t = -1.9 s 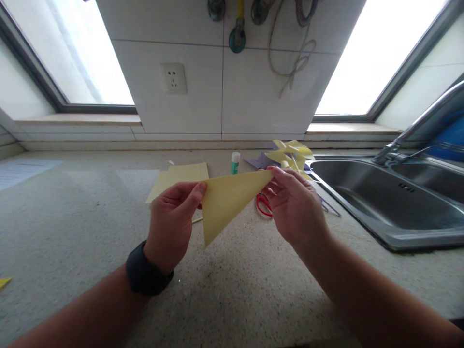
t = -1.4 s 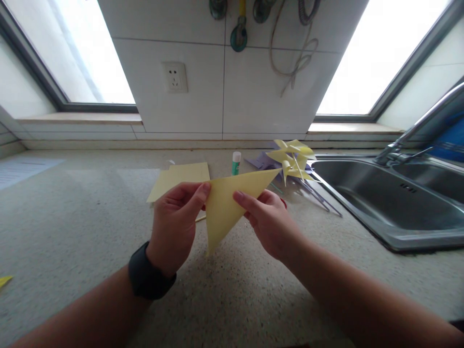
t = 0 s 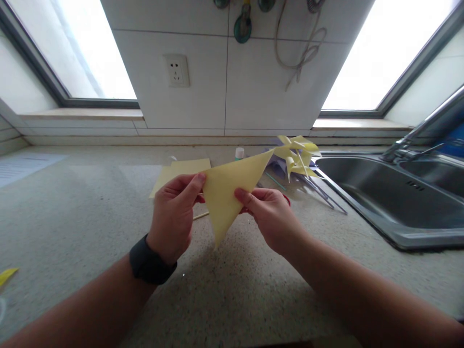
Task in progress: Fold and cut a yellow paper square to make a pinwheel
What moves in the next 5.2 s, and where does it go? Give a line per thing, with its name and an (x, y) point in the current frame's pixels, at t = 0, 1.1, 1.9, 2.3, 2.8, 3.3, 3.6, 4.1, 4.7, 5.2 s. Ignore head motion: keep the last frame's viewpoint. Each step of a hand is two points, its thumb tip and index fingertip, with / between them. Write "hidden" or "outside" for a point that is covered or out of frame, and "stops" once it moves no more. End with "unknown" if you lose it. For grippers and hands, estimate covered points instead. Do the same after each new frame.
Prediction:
folded yellow paper triangle: (230, 190) (218, 186) (214, 184) (213, 182) (213, 183) (212, 182) (213, 184) (225, 239) (231, 246) (232, 246)
left hand: (205, 173)/(206, 181) (194, 167)/(195, 174) (191, 165)/(192, 172) (188, 164)/(189, 171) (188, 164)/(190, 170) (187, 165)/(189, 171) (190, 166)/(191, 171) (229, 207)/(227, 215) (230, 215)/(228, 222) (230, 215)/(227, 222)
right hand: (234, 190)/(227, 200) (208, 221)/(210, 234) (206, 233)/(207, 240) (206, 234)/(208, 244) (205, 237)/(209, 247) (207, 240)/(209, 252) (210, 237)/(221, 244) (225, 243)/(223, 202) outside/(223, 245) outside/(205, 271)

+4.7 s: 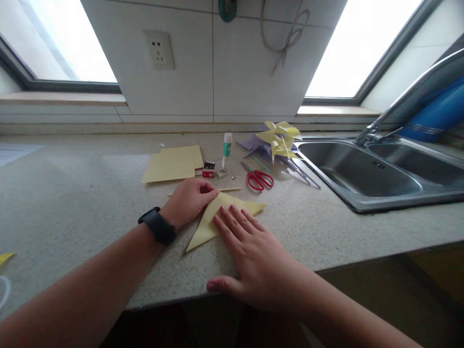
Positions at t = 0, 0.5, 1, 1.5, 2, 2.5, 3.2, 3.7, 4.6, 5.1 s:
folded yellow paper triangle: (222, 217) (223, 217) (223, 215) (223, 216) (223, 215) (229, 220) (228, 221) stops
left hand: (221, 193)/(219, 200) (221, 192)/(218, 200) (220, 192)/(217, 198) (218, 192)/(216, 197) (232, 257)/(237, 228) (234, 280)/(231, 242) (215, 277)/(213, 242) (215, 277)/(213, 243) (215, 282)/(214, 244) (208, 291)/(201, 252)
right hand: (207, 292)/(215, 217) (208, 322)/(200, 237) (210, 306)/(219, 225) (212, 297)/(221, 225) (224, 269)/(223, 230) (235, 274)/(228, 235) (241, 281)/(258, 225) (261, 261)/(276, 223) (256, 266)/(258, 228) (263, 264)/(264, 229)

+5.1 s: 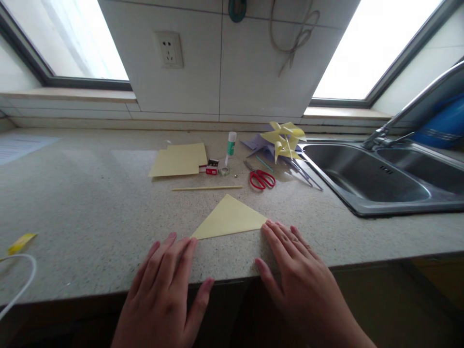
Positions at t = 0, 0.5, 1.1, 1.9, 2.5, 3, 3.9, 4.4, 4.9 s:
folded yellow paper triangle: (230, 218) (234, 225) (235, 224) (236, 225) (235, 227) (235, 225) (235, 227) (235, 226) (232, 234)
left hand: (206, 279)/(201, 243) (242, 286)/(236, 248) (232, 274)/(236, 246) (216, 274)/(209, 241) (201, 278)/(189, 243) (264, 307)/(252, 252) (217, 277)/(191, 242) (185, 291)/(177, 249) (167, 343)/(190, 330)
right hand: (260, 259)/(263, 226) (265, 269)/(266, 242) (244, 278)/(232, 247) (244, 276)/(243, 244) (274, 276)/(275, 244) (278, 278)/(274, 246) (278, 279)/(274, 245) (278, 282)/(275, 248) (232, 283)/(225, 246)

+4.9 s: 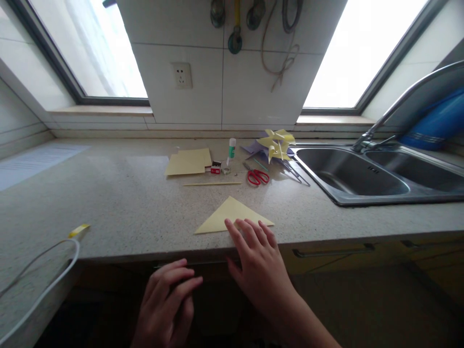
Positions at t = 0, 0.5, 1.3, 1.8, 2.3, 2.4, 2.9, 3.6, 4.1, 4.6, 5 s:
folded yellow paper triangle: (232, 216) (241, 227) (236, 200) (235, 203) (235, 205) (238, 202) (231, 226) (226, 233) (228, 229) stops
left hand: (185, 288)/(201, 279) (206, 245)/(203, 217) (228, 197)/(229, 201) (228, 198)/(229, 205) (229, 202)/(232, 207) (232, 205)/(235, 209) (231, 205)/(234, 211) (222, 193)/(226, 201) (223, 190)/(228, 197) (216, 183)/(223, 189) (216, 181)/(221, 187)
right hand: (232, 252)/(227, 223) (258, 228)/(252, 227) unknown

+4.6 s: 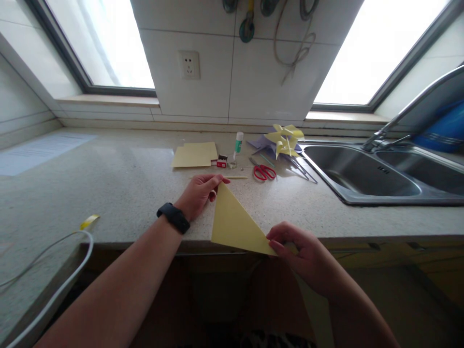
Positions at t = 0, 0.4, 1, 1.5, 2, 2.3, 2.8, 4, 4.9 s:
folded yellow paper triangle: (235, 225) (234, 222) (235, 208) (232, 184) (236, 181) (238, 182) (239, 182) (237, 191) (238, 190)
left hand: (224, 175)/(230, 182) (224, 174)/(228, 180) (236, 188)/(237, 189) (237, 172)/(239, 176) (235, 168)/(239, 175) (235, 168)/(241, 177) (233, 167)/(241, 178) (236, 176)/(232, 192) (236, 178)/(231, 192)
right hand: (270, 240)/(267, 240) (272, 239)/(265, 241) (265, 211)/(263, 213) (246, 169)/(246, 172) (235, 164)/(235, 166) (237, 166)/(237, 168) (236, 169)/(236, 171) (233, 173)/(236, 179) (233, 174)/(236, 178)

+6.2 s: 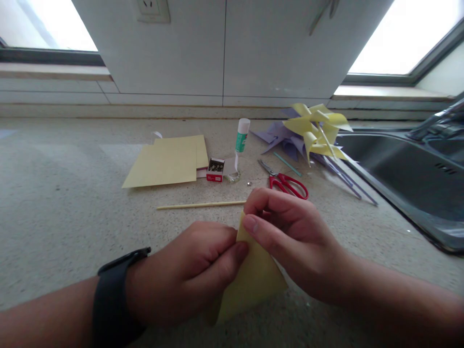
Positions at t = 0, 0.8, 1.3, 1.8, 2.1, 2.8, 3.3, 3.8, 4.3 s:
folded yellow paper triangle: (250, 276) (250, 279) (247, 277) (234, 243) (226, 225) (220, 216) (216, 212) (219, 214) (221, 209)
left hand: (252, 248)/(237, 281) (250, 252)/(236, 289) (250, 246)/(235, 284) (232, 211)/(225, 243) (218, 197)/(214, 227) (210, 188)/(213, 212) (205, 187)/(208, 213) (211, 197)/(200, 233) (206, 189)/(207, 219)
right hand: (243, 221)/(250, 234) (245, 226)/(254, 242) (243, 223)/(254, 233) (236, 211)/(248, 225) (236, 212)/(247, 223) (238, 203)/(244, 214) (245, 207)/(248, 208) (248, 213)/(253, 216) (246, 204)/(256, 194)

